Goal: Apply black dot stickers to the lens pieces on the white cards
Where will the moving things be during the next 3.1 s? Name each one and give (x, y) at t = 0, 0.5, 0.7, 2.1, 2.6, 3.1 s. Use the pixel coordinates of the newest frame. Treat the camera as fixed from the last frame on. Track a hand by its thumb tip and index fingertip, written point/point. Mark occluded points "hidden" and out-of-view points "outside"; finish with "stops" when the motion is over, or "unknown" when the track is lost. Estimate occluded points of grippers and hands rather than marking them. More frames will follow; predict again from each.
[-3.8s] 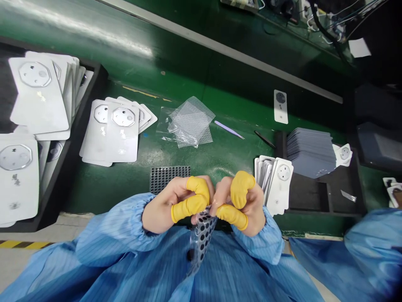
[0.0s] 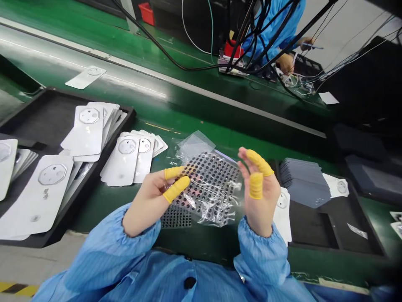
black dot sticker sheet: (207, 185) (200, 171) (202, 170) (208, 195) (217, 196) (207, 199)
clear plastic film: (210, 190) (202, 172) (204, 170) (208, 198) (217, 196) (208, 200)
left hand: (193, 181)/(198, 174) (179, 172)/(173, 163) (179, 172)/(170, 164) unknown
right hand: (249, 174)/(246, 157) (233, 210)/(229, 203) (229, 206)/(229, 204) (253, 170)/(253, 166) unknown

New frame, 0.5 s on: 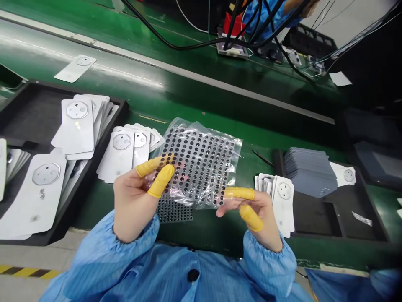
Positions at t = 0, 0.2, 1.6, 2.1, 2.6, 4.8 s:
black dot sticker sheet: (196, 166) (198, 165) (203, 194) (213, 199) (203, 198) (216, 241)
clear plastic film: (199, 168) (200, 165) (205, 198) (213, 196) (204, 199) (216, 236)
right hand: (233, 209)/(228, 200) (228, 204)/(229, 202) (255, 164)/(255, 159) unknown

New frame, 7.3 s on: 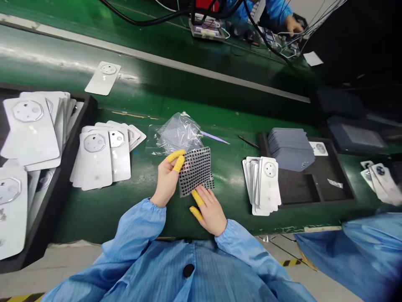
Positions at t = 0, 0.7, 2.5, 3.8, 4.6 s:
black dot sticker sheet: (195, 169) (211, 164) stops
black dot sticker sheet: (198, 183) (192, 177) (169, 178) stops
white card with lens piece: (103, 78) (103, 78) (122, 85) (192, 174) (105, 187)
left hand: (186, 158)/(185, 153) (191, 181)/(182, 164) (138, 92)/(138, 93) (188, 188)/(190, 174) (108, 178)/(52, 165)
right hand: (193, 208)/(191, 192) (202, 177)/(214, 159) (209, 177)/(207, 170) (199, 190)/(194, 176) (177, 196)/(172, 192)

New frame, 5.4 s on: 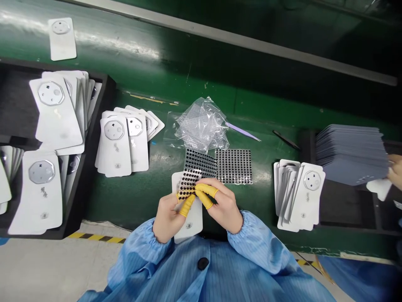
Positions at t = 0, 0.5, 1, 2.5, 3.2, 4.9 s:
black dot sticker sheet: (196, 172) (192, 177) stops
white card with lens piece: (188, 210) (188, 210) (130, 208) (229, 203) (309, 198) (310, 195)
left hand: (191, 201)/(194, 205) (180, 204)/(178, 209) (147, 200)/(116, 172) (220, 209)/(213, 183) (199, 189)/(200, 176) (177, 195)/(181, 192)
right hand: (200, 194)/(194, 189) (193, 189)/(190, 187) (203, 189)/(198, 187) (216, 205)/(236, 176) (317, 199)/(327, 188) (188, 197)/(190, 199)

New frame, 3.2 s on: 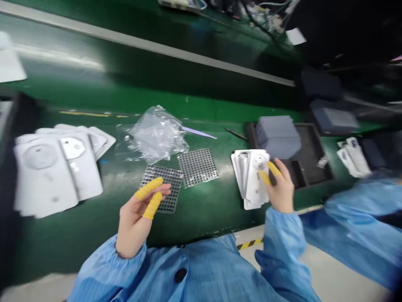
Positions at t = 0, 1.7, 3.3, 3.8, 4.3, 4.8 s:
black dot sticker sheet: (161, 188) (158, 189) (147, 193) stops
white card with lens piece: (9, 60) hidden outside (176, 189) (175, 182) (171, 183)
left hand: (161, 196)/(161, 183) (145, 211)/(150, 207) (48, 34)/(42, 32) (187, 206)/(187, 186) (184, 209)/(182, 186) (178, 212)/(172, 188)
right hand: (263, 175)/(267, 165) (156, 208)/(160, 210) (174, 192)/(168, 189) (190, 184)/(185, 176) (188, 193)/(180, 184) (181, 204)/(174, 180)

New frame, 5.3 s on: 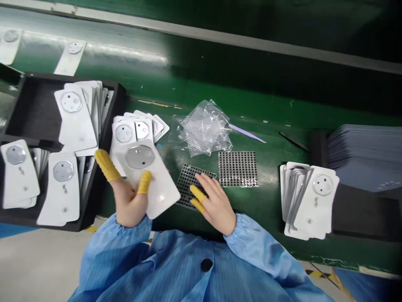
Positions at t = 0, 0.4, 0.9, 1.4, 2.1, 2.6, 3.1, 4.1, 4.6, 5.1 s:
black dot sticker sheet: (193, 185) (193, 185) (198, 177) (201, 178) (197, 176) stops
white card with lens piece: (150, 176) (160, 195) (189, 209) (189, 209) (189, 209) (155, 204) (222, 213) (242, 222) (259, 240) (255, 235)
left hand: (154, 171)/(119, 151) (170, 182)/(168, 179) (201, 197)/(200, 193) (200, 196)/(200, 192) (198, 194)/(196, 189) (164, 199)/(129, 173) (217, 212)/(216, 189) (224, 218)/(227, 199) (235, 226)/(239, 203) (235, 224)/(236, 198)
right hand: (195, 201)/(192, 189) (198, 198)/(194, 192) (208, 198)/(201, 191) (205, 199)/(197, 189) (199, 194)/(194, 188) (200, 195)/(195, 193) (222, 206)/(212, 198) (230, 221)/(230, 201) (240, 231)/(244, 205) (240, 229)/(237, 201)

